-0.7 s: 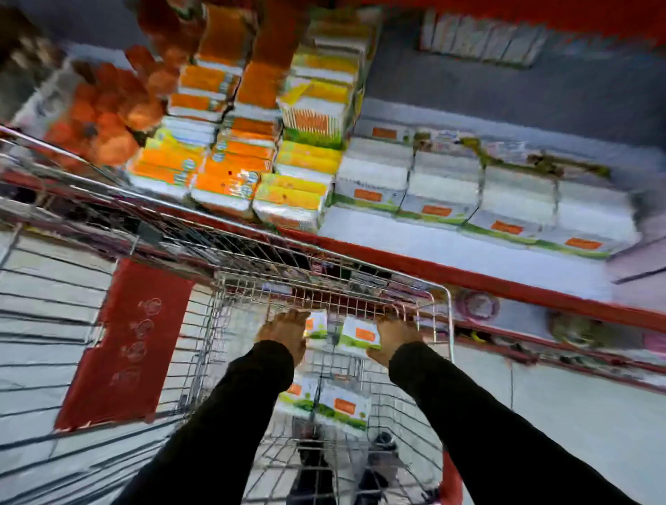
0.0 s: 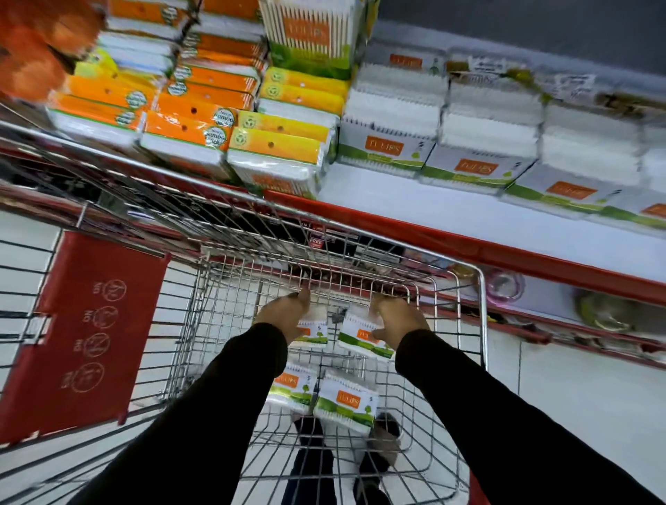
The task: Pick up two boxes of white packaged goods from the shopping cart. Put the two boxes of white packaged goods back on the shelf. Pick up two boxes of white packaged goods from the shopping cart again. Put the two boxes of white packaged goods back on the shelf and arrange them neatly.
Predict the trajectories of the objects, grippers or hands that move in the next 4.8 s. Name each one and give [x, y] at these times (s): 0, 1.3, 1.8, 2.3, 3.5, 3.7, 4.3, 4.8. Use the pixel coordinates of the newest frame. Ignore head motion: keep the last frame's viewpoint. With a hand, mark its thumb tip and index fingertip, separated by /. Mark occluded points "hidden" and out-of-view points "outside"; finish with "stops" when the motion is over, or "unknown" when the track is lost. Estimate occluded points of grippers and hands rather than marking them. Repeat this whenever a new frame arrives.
white cotton swab box with orange and green label: [309, 328] [399, 182] [374, 180] stops
white cotton swab box with orange and green label: [366, 335] [462, 193] [473, 202] stops
white cotton swab box with orange and green label: [290, 386] [290, 386] [290, 386] [298, 395] outside outside [660, 229] [636, 223]
white cotton swab box with orange and green label: [347, 402] [347, 402] [347, 402] [344, 406] outside outside outside outside
left hand: [300, 329]/[302, 292] [357, 186]/[394, 138] [317, 337]/[328, 299] [289, 382]/[293, 353] outside outside [645, 241]/outside [622, 195]/[566, 230]
right hand: [377, 335]/[378, 311] [507, 213]/[482, 166] [381, 369]/[383, 330] [352, 410]/[359, 382] outside outside outside outside

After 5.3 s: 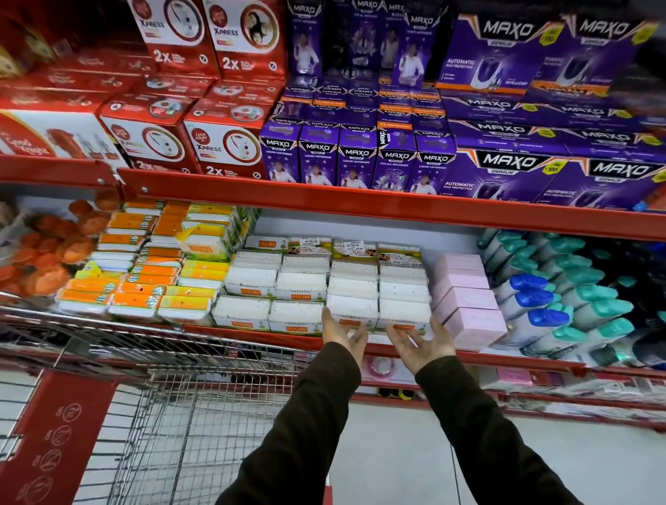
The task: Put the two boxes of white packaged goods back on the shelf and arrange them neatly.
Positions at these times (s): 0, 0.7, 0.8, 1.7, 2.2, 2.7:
white cotton swab box with orange and green label: [241, 312] [241, 312] [241, 312] [247, 298] stops
white cotton swab box with orange and green label: [297, 317] [299, 308] [300, 308] [301, 303] stops
left hand: [329, 306]/[337, 322] [276, 300]/[282, 312] [274, 292]/[283, 306] [230, 286]/[239, 301] [262, 281]/[252, 263] [282, 287]/[269, 261]
right hand: [426, 315]/[403, 325] [376, 302]/[363, 320] [375, 300]/[362, 317] [325, 291]/[309, 313] [295, 295]/[300, 277] [301, 289]/[315, 262]

